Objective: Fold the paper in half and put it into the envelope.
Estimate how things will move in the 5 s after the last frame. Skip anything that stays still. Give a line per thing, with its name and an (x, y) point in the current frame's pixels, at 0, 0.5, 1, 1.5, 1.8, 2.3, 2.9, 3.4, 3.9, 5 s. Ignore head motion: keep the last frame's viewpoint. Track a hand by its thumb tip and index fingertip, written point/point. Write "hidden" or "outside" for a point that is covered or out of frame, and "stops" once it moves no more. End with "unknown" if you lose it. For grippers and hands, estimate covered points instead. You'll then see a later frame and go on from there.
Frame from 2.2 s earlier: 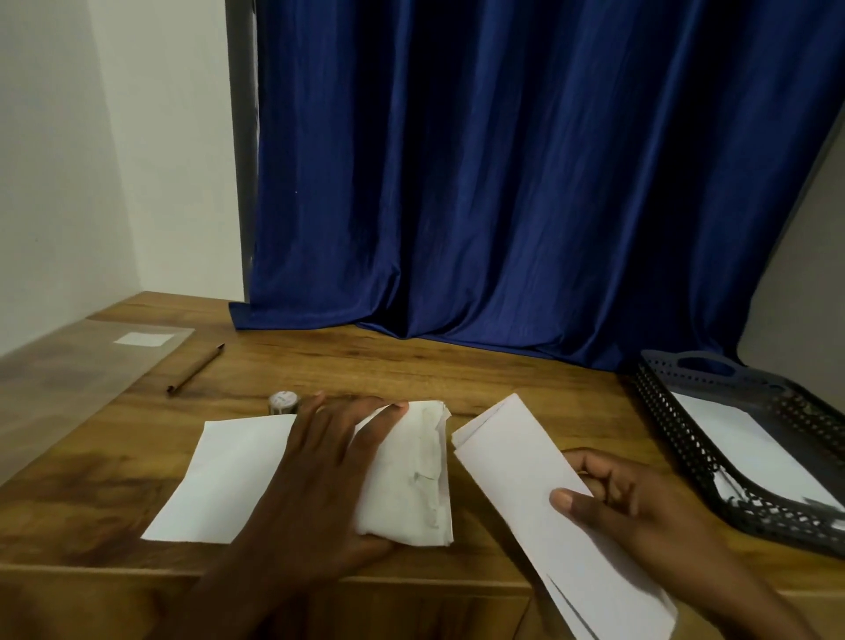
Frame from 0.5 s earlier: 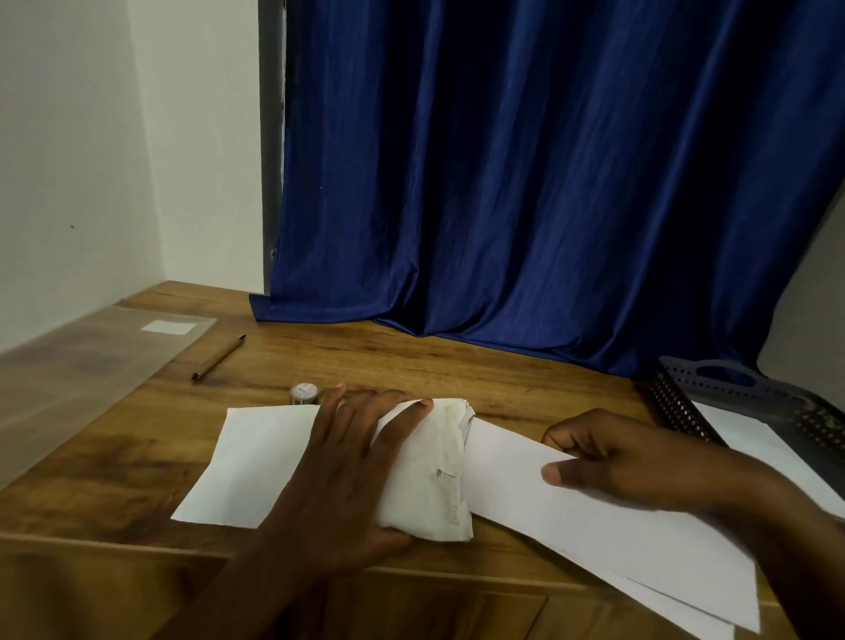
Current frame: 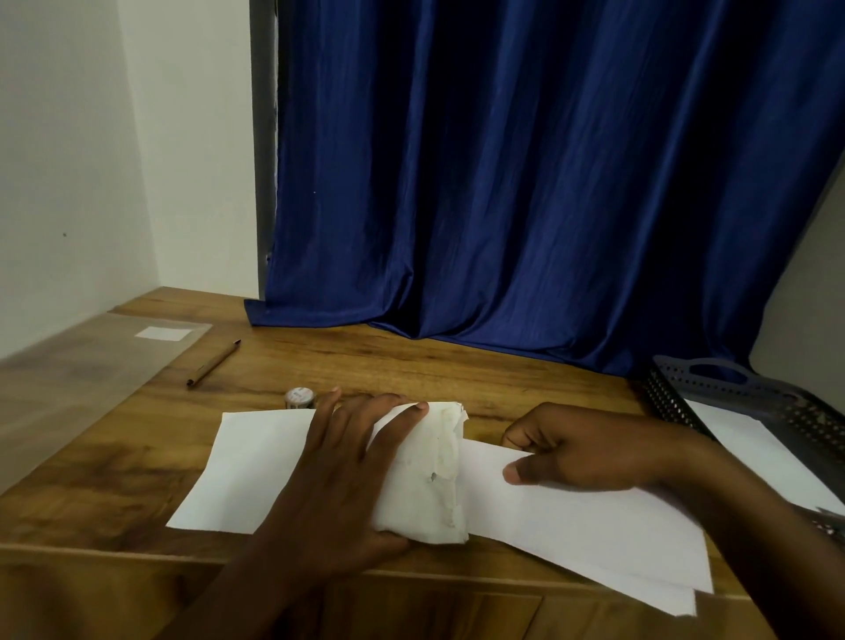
folded white paper: (574, 519) (527, 500) (510, 493) (504, 479) (497, 481) hidden hidden hidden hidden hidden
white envelope: (393, 478) (393, 474) (394, 474) (389, 473) (389, 475) (389, 474) (392, 477) (290, 476) (354, 483) (402, 464)
left hand: (431, 541)/(417, 410) (431, 535)/(415, 407) (439, 532)/(419, 405) (436, 535)/(416, 403) (435, 538)/(414, 403) (435, 535)/(415, 404) (433, 530)/(417, 407) (440, 507)/(411, 393) (401, 474)/(393, 394) (293, 433)/(272, 385)
right hand: (497, 470)/(546, 479) (449, 471)/(474, 452) (437, 459)/(471, 446) (549, 463)/(563, 466) (528, 489)/(544, 512) (448, 464)/(447, 479) (437, 472)/(426, 487) (473, 429)/(465, 403) (367, 558)/(381, 452) (490, 445)/(511, 397)

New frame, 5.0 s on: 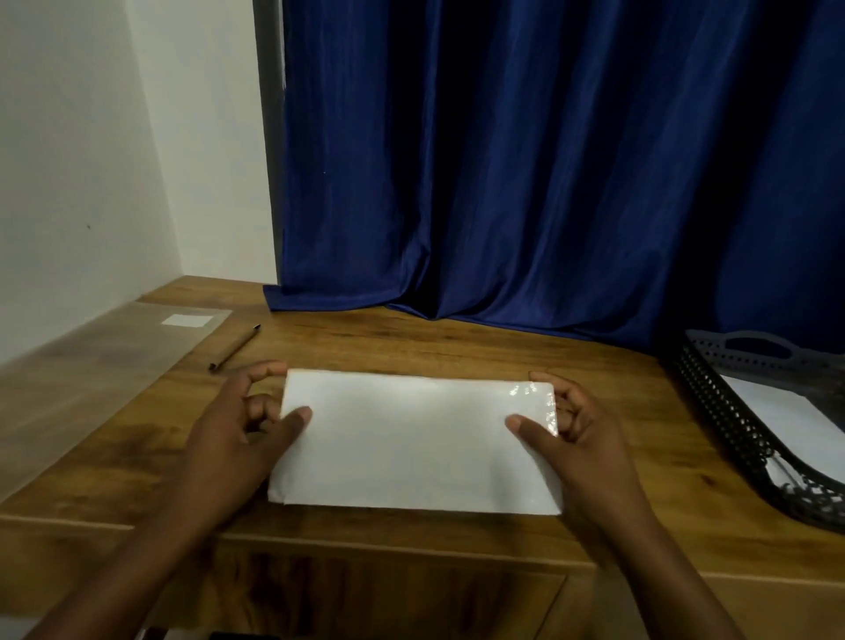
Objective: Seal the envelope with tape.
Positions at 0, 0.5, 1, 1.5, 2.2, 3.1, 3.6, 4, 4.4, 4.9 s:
white envelope: (416, 442) (394, 460) (353, 455) stops
small patterned tape roll: (317, 381) (317, 381) (317, 381) (420, 396) (432, 442) (434, 443) (429, 438) (387, 397) (209, 390) (212, 393)
left hand: (309, 413)/(288, 366) (336, 454)/(309, 391) (318, 406)/(326, 349) (424, 423)/(428, 377) (421, 460)/(441, 404) (431, 463)/(448, 417) (427, 453)/(440, 415) (393, 416)/(391, 372) (245, 397)/(209, 387) (300, 389)/(288, 346)
right hand: (509, 423)/(531, 374) (459, 480)/(466, 416) (456, 480)/(464, 418) (495, 433)/(492, 412) (457, 452)/(445, 426) (451, 458)/(453, 440) (481, 438)/(477, 437) (477, 447)/(469, 442) (473, 455)/(468, 455) (472, 454)/(464, 453)

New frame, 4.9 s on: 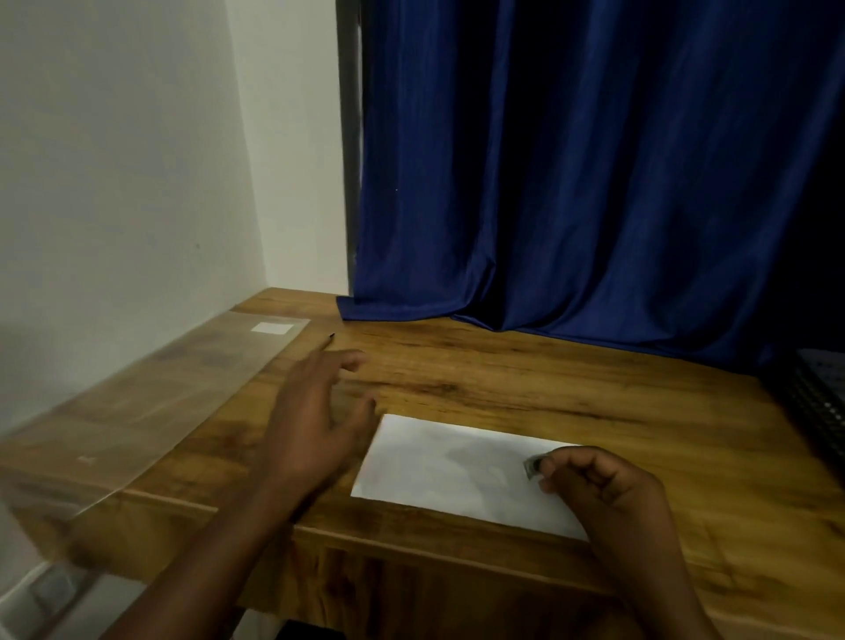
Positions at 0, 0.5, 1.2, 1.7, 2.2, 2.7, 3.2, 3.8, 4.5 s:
piece of patterned tape: (533, 466) (599, 449) (562, 458) stops
left hand: (375, 395)/(365, 355) (536, 493)/(538, 456) (548, 504)/(559, 443) (546, 507)/(557, 456) stops
right hand: (546, 472)/(539, 471) (611, 452)/(590, 450) (554, 446)/(552, 447) (551, 455)/(553, 450) (545, 454)/(564, 440) (554, 438)/(565, 436) (566, 471)/(566, 438) (554, 437)/(568, 429) (553, 460)/(561, 428)

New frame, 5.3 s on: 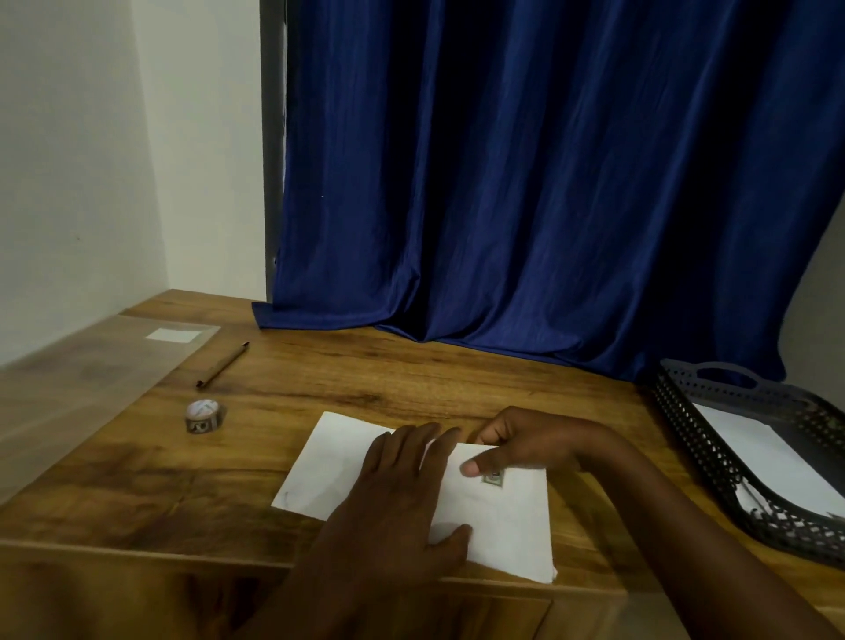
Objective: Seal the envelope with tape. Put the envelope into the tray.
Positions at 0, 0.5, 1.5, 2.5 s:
white envelope: (449, 499) (511, 431) (784, 462) hidden
piece of patterned tape: (492, 476) (578, 442) hidden hidden
left hand: (475, 528)/(460, 425) (478, 512)/(440, 404) (473, 521)/(453, 448) (274, 417)/(274, 369)
right hand: (462, 464)/(467, 466) (554, 429)/(573, 444) (821, 463)/outside (432, 487)/(429, 445)

